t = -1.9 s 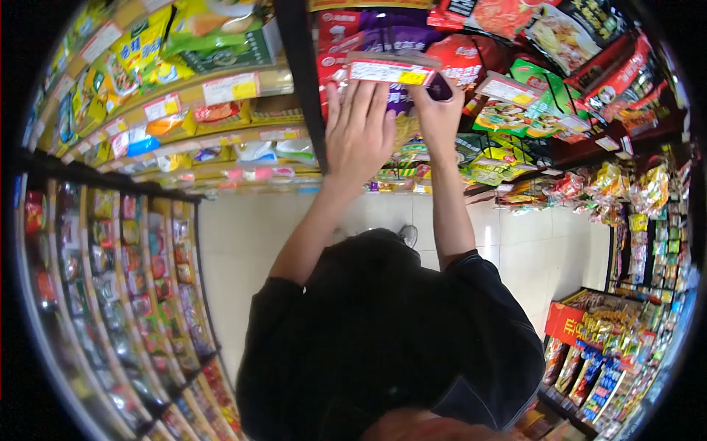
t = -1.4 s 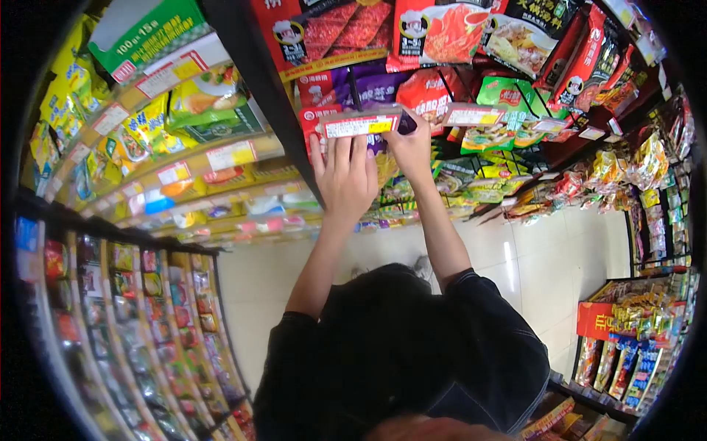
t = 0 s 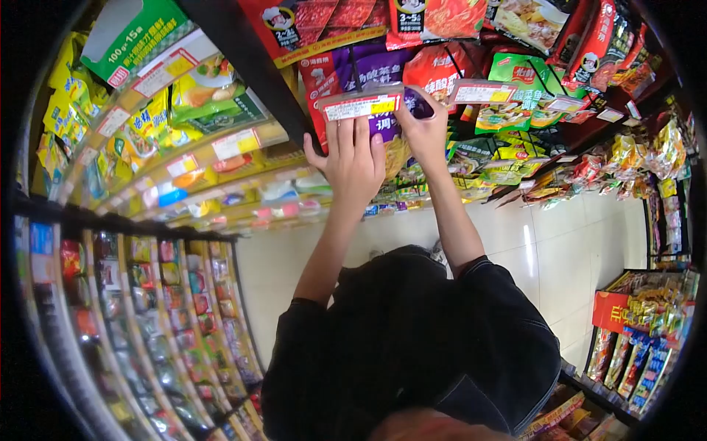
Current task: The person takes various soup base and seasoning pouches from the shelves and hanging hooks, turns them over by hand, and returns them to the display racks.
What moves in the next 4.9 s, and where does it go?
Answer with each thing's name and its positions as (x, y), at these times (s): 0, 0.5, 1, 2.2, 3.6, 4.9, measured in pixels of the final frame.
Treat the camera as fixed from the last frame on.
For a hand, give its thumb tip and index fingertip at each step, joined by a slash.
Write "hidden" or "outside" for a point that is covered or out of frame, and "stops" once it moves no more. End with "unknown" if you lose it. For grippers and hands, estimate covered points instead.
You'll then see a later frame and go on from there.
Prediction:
green pickled pepper fish seasoning pouch: (510, 94) (510, 94) (510, 94) (510, 94) (518, 91) (543, 189)
left hand: (375, 140)/(360, 111) (370, 134)/(357, 111) (367, 138)/(362, 111) (369, 138)/(361, 114) (477, 184)/(482, 164) (505, 209)/(499, 191)
right hand: (392, 99)/(394, 92) (385, 108)/(385, 97) (386, 106)/(387, 95) (382, 103)/(382, 90) (523, 116)/(535, 105) (556, 195)/(545, 170)

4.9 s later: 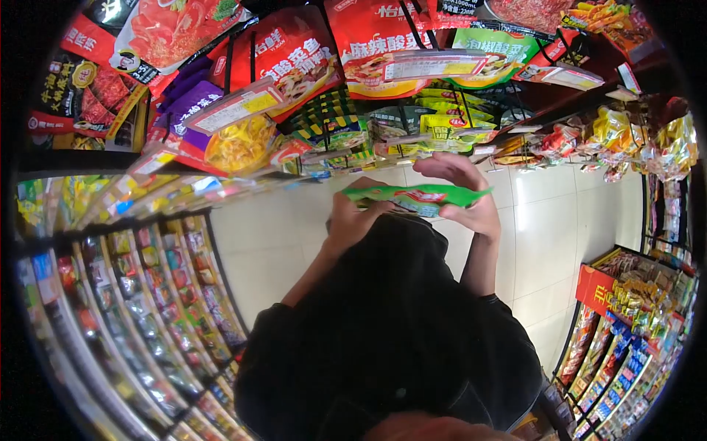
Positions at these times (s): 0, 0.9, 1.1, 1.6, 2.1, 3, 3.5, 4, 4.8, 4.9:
green pickled pepper fish seasoning pouch: (415, 200) (345, 212) (437, 192) (527, 135) (538, 93) (510, 62) (513, 72) (493, 62) stops
black and red tomato hot pot base pouch: (556, 57) (556, 57) (556, 57) (556, 57) (556, 57) (556, 57) (556, 57) (558, 74) (460, 238) (430, 236)
left hand: (389, 208)/(382, 185) (338, 218)/(327, 195) (415, 200)/(409, 175) (534, 121)/(525, 101) (542, 74)/(537, 52) (505, 22)/(492, 5) (509, 55)/(515, 32) (440, 218)/(453, 202) (458, 221)/(450, 211) (412, 220)/(403, 210)
right hand: (435, 211)/(429, 167) (519, 135)/(511, 115) (481, 209)/(490, 136) (541, 115)/(538, 105) (559, 79)/(560, 67) (532, 44)/(543, 41) (563, 67)/(582, 70) (569, 82)/(581, 95) (476, 249)/(489, 242) (448, 244)/(459, 232)

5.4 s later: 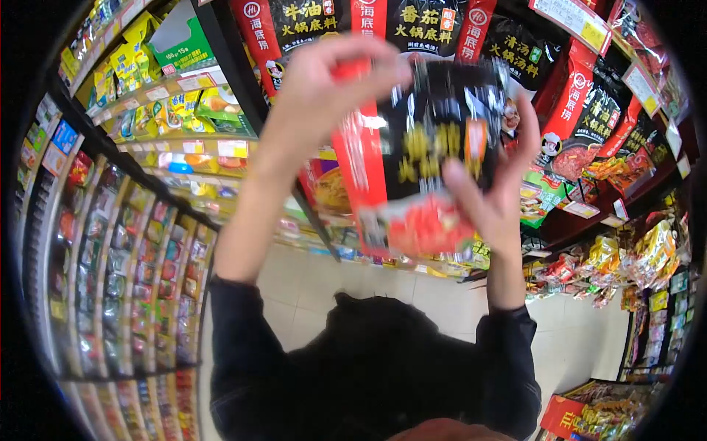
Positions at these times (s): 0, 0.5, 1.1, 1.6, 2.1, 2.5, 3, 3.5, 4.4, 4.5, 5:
black and red tomato hot pot base pouch: (420, 160) (411, 69) (408, 103) (417, 93) stops
red spicy pickled fish seasoning pouch: (409, 146) (409, 146) (409, 146) (409, 146) (410, 179) (424, 203) (457, 207) (503, 224) (513, 208) (511, 206) (525, 202)
left hand: (405, 84)/(396, 71) outside (357, 126)/(362, 113) (355, 228)/(359, 217) (360, 220)/(360, 204) (338, 185)/(353, 175) (394, 187)/(387, 174) (478, 205)/(472, 194) (488, 176)/(495, 165) (487, 172)/(492, 166) (499, 178)/(496, 163)
right hand: (447, 166)/(505, 95) (444, 45)/(461, 4) (449, 64)/(455, 38) (411, 185)/(409, 182) (415, 204)/(400, 195) (417, 255)/(415, 239) (435, 262)/(439, 245) (462, 277)/(465, 264) (466, 246)/(465, 236) (464, 245)/(463, 235) (468, 249)/(471, 237)

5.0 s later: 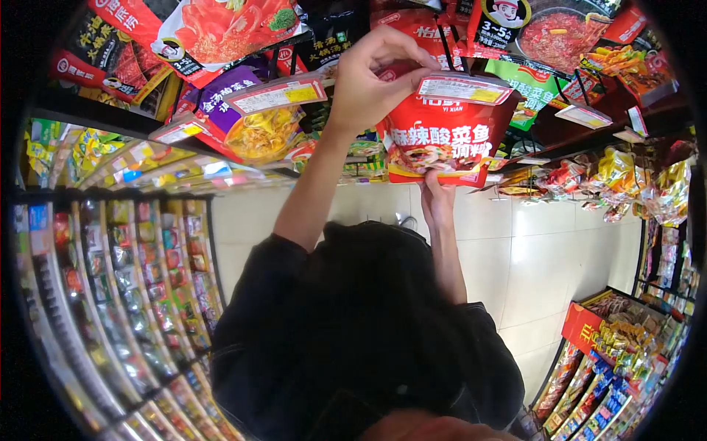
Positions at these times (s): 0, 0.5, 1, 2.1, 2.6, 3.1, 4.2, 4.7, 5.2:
red spicy pickled fish seasoning pouch: (445, 130) (442, 116) (446, 100) (423, 85) stops
black and red clear broth hot pot pouch: (320, 50) (320, 50) (320, 49) (310, 235) (502, 196) outside outside outside outside
left hand: (431, 77)/(419, 54) (421, 49)/(421, 36) (345, 90)/(295, 80) (282, 271)/(288, 250) (432, 263)/(436, 183) unknown
right hand: (430, 170)/(436, 152) (433, 143)/(436, 131) (433, 126)/(427, 118) (430, 136)/(420, 133) (551, 192)/(610, 130) unknown

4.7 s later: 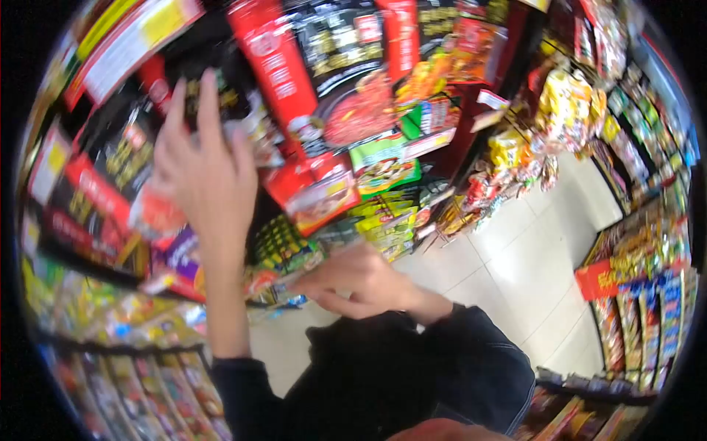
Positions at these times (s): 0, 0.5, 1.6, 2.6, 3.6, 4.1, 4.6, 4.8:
left hand: (232, 127)/(215, 74) (392, 325)/(393, 326) (293, 424)/(294, 422) (196, 394)/(197, 394) (137, 396)/(136, 395) unknown
right hand: (320, 286)/(304, 284) (427, 253)/(419, 256) (225, 414)/(224, 414) (143, 340)/(139, 337) (110, 340)/(104, 330) (112, 338)/(105, 323) (118, 336)/(108, 322) (119, 334)/(109, 319)

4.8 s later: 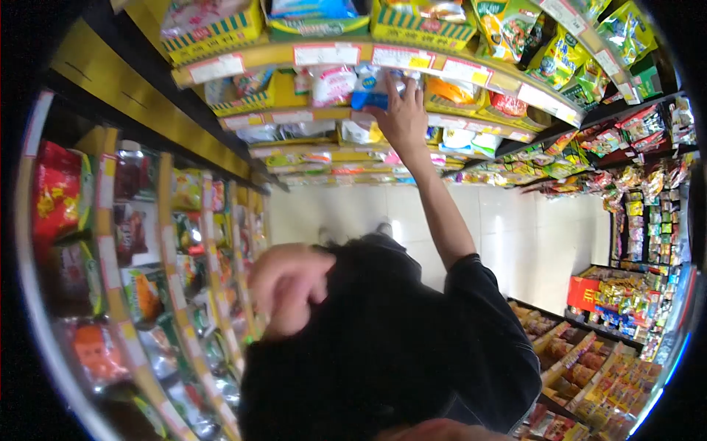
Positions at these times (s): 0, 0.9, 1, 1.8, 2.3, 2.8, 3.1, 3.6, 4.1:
blue and white spouted pouch: (379, 90) (401, 117) (395, 133) (562, 222) (555, 217) (576, 190) (601, 117) (582, 77) (592, 86)
yellow and green Knorr seasoning bag: (590, 82) (590, 82) (590, 82) (590, 82) (594, 90) (595, 110) (538, 172) (509, 189) (473, 184)
left hand: (308, 267)/(321, 263) (326, 165)/(343, 150) (338, 168)/(351, 155) (602, 112)/(599, 91) (598, 96)/(609, 94) (590, 122)/(602, 133) (539, 201)/(544, 203) (504, 211)/(508, 217) (461, 198)/(471, 202)
right hand: (368, 109)/(388, 73) (402, 165)/(408, 136) (399, 190)/(402, 164) (566, 236)/(567, 222) (563, 231)/(562, 214) (585, 205)/(582, 189) (613, 133)/(613, 121) (605, 76)/(606, 70) (599, 125)/(605, 116)

